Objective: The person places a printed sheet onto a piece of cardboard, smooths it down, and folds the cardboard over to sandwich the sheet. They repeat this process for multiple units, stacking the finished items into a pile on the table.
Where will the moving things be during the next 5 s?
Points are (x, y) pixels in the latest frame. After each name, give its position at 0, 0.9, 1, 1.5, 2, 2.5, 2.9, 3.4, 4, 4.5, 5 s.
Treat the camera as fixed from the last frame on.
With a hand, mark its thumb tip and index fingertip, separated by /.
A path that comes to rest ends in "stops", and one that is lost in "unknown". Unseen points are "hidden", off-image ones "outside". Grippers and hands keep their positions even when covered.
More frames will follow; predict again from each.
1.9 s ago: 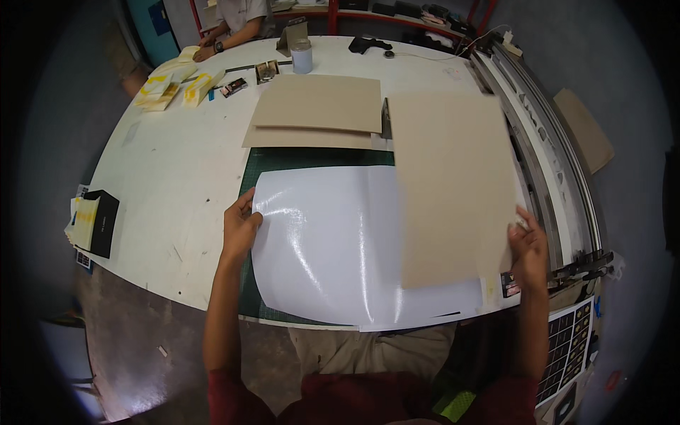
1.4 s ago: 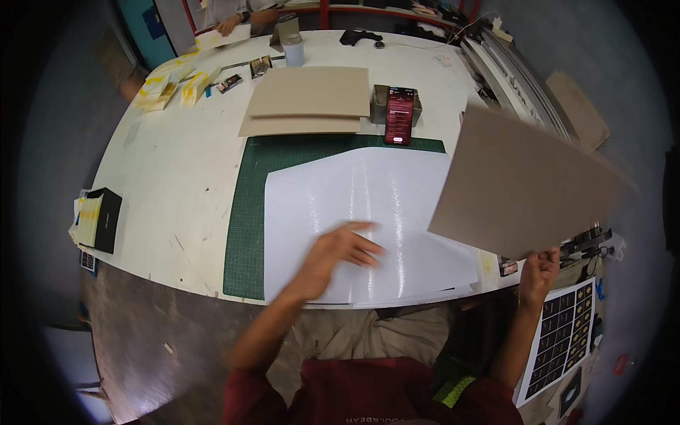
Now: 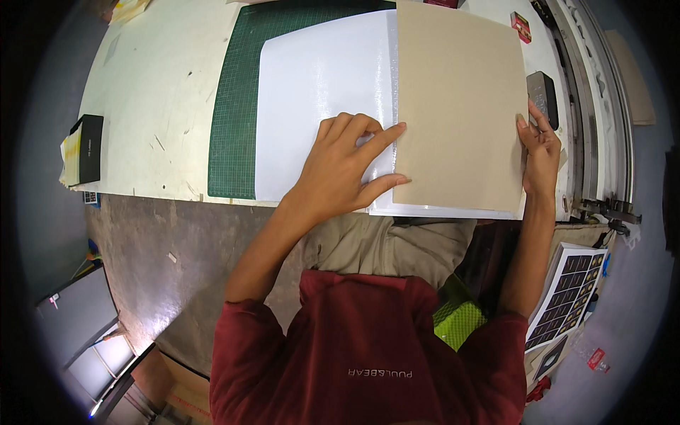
brown cardboard sheet: (460, 108) (457, 112) (456, 112) (452, 113) (452, 112) (452, 113) (444, 107) (448, 107) hidden hidden hidden
glossy printed sheet with white back: (356, 96) (356, 96) (356, 96) (356, 96) (356, 96) (356, 96) (356, 96) (352, 112) (466, 100) (455, 105) (457, 104)
left hand: (401, 181)/(400, 128) (400, 182)/(398, 137) (400, 182)/(398, 137) (399, 179)/(396, 137) (399, 180)/(395, 137) (401, 178)/(397, 137) (369, 203)/(359, 145) (281, 170)/(204, 179) (445, 151)/(413, 69) (473, 88)/(455, 35) (496, 145)/(499, 100)
right hand: (518, 119)/(524, 101) (513, 117)/(518, 100) (512, 117)/(517, 100) (506, 116)/(511, 101) (506, 118)/(510, 103) (513, 121)/(521, 104) (454, 148)/(453, 124) (453, 145)/(452, 124) (478, 185)/(484, 152) (462, 192)/(468, 160) (458, 189)/(464, 159)

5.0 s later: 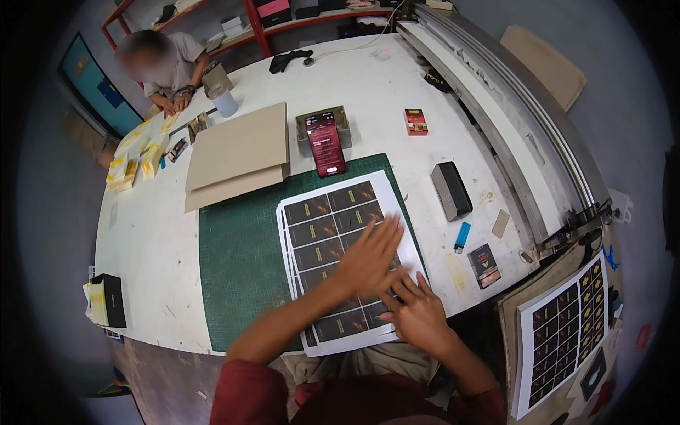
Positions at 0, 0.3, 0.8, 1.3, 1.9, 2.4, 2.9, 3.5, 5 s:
stack of folded printed sheets: (343, 263) (343, 263) (343, 263) (349, 268) (341, 267) (319, 253) (354, 327) (369, 345) (290, 292)
left hand: (406, 266)/(398, 223) (371, 329)/(348, 284) (373, 327)/(351, 282) (319, 302)/(294, 282) (283, 252)/(287, 241) (266, 195)/(276, 196) (252, 358)/(263, 344) (307, 377)/(300, 354) (193, 355)/(219, 272)
right hand: (383, 316)/(380, 290) (383, 292)/(386, 250) (391, 342)/(412, 304) (418, 269)/(435, 241) (445, 306)/(445, 285) (396, 362)/(400, 345) (415, 350)/(414, 331) (449, 367)/(451, 340) (464, 276)/(438, 220)

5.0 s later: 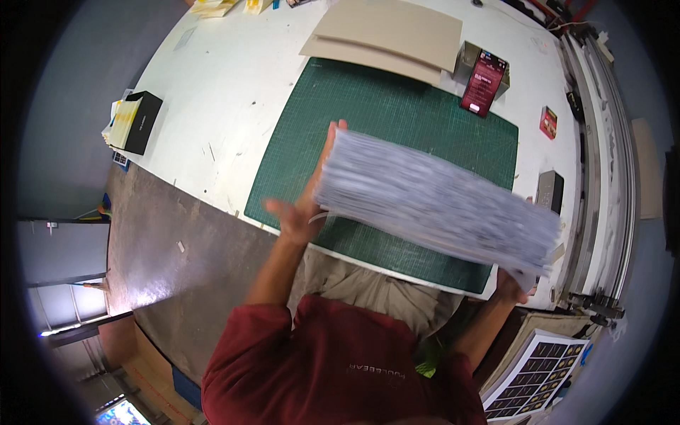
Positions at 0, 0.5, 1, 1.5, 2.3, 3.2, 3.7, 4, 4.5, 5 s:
stack of folded printed sheets: (436, 202) (441, 200) (439, 199) (451, 198) (442, 195) (465, 204) (463, 221) (446, 209) (437, 195) (425, 203)
left hand: (253, 223)/(329, 133) (268, 186)/(330, 107) (391, 271)/(402, 118) (386, 261)/(399, 164) (377, 234)/(375, 166) (393, 260)/(411, 137) (259, 178)/(319, 143) (250, 160)/(284, 146) (246, 181)/(299, 143) (282, 209)/(296, 178)
right hand: (545, 277)/(547, 219) (553, 284)/(550, 226) (542, 279)/(534, 228) (533, 265)/(526, 226) (536, 260)/(533, 233) (584, 272)/(567, 198) (564, 274)/(538, 200) (572, 280)/(548, 198) (482, 261)/(521, 210) (474, 277)/(507, 216)

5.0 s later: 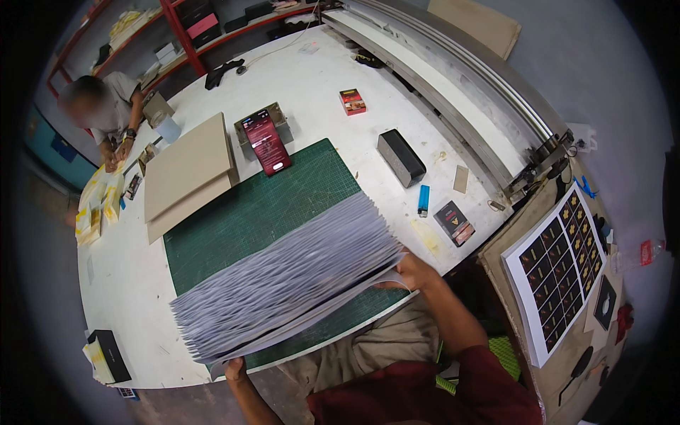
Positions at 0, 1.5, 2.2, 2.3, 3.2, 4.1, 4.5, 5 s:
stack of folded printed sheets: (292, 278) (284, 281) (293, 283) (296, 281) (284, 303) (271, 290) (286, 241) (308, 237)
left hand: (222, 358)/(214, 331) (195, 361)/(184, 325) (243, 350)/(224, 324) (249, 352)/(225, 318) (260, 338)/(231, 302) (291, 350)/(263, 306) (253, 336)/(209, 281) (276, 321)/(232, 278)
right hand: (373, 295)/(363, 220) (376, 280)/(366, 209) (386, 266)/(361, 216) (394, 265)/(368, 215) (302, 325)/(244, 269) (331, 343)/(311, 255) (381, 280)/(366, 232) (374, 276)/(361, 232)

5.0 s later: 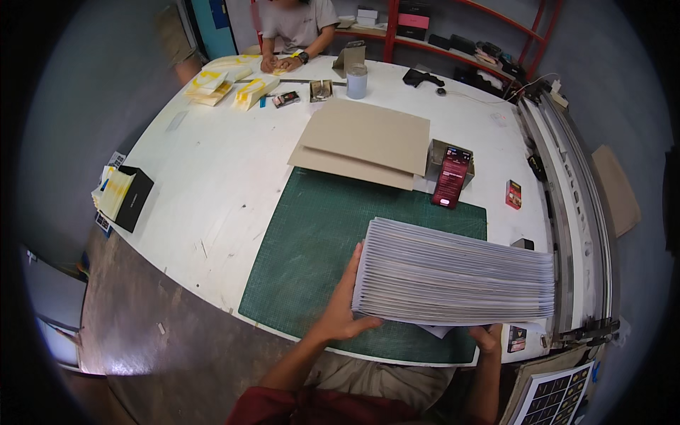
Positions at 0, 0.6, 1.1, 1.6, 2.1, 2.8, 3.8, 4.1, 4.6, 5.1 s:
stack of folded printed sheets: (452, 276) (450, 272) (453, 284) (456, 292) (455, 274) (432, 262) (419, 310) (415, 332) (420, 324) (442, 310)
left hand: (383, 322)/(361, 258) (371, 319)/(352, 263) (377, 324)/(354, 261) (375, 334)/(356, 257) (481, 222)/(473, 132) (492, 197)/(466, 116) (327, 323)/(330, 298) (332, 326)/(333, 300) (339, 328)/(338, 300) (363, 315)/(357, 279)
right hand: (465, 334)/(474, 297) (464, 331)/(479, 297) (471, 335)/(483, 303) (484, 332)/(498, 301) (471, 321)/(483, 288) (467, 313)/(485, 272) (454, 342)/(471, 318) (444, 352)/(461, 332) (449, 345)/(463, 325) (456, 335)/(467, 317)

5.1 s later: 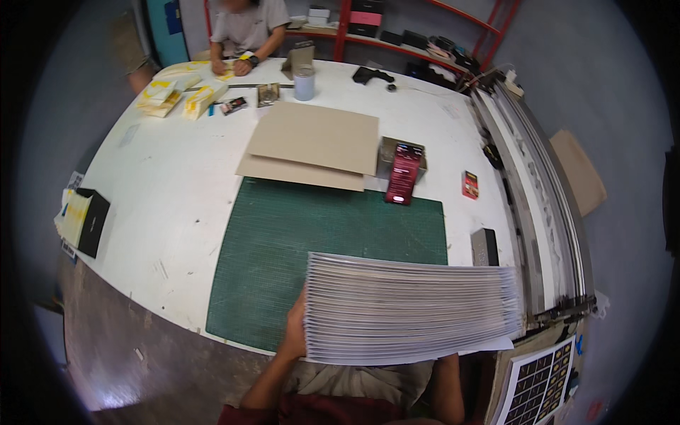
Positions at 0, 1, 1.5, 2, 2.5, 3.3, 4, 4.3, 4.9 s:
stack of folded printed sheets: (409, 308) (418, 276) (419, 276) (387, 268) (370, 267) (410, 283) (398, 282) (398, 291) (397, 310)
left hand: (330, 321)/(318, 286) (345, 325)/(314, 274) (342, 327)/(315, 276) (319, 314)/(313, 294) (314, 318)/(306, 287) (335, 320)/(330, 269) (338, 317)/(333, 265) (336, 323)/(331, 271) (311, 262)/(333, 299)
right hand: (428, 330)/(437, 311) (427, 324)/(446, 299) (419, 324)/(435, 304) (414, 323)/(426, 301) (412, 324)/(417, 292) (491, 336)/(479, 244) (498, 317)/(485, 250) (499, 324)/(481, 252) (485, 330)/(463, 272)

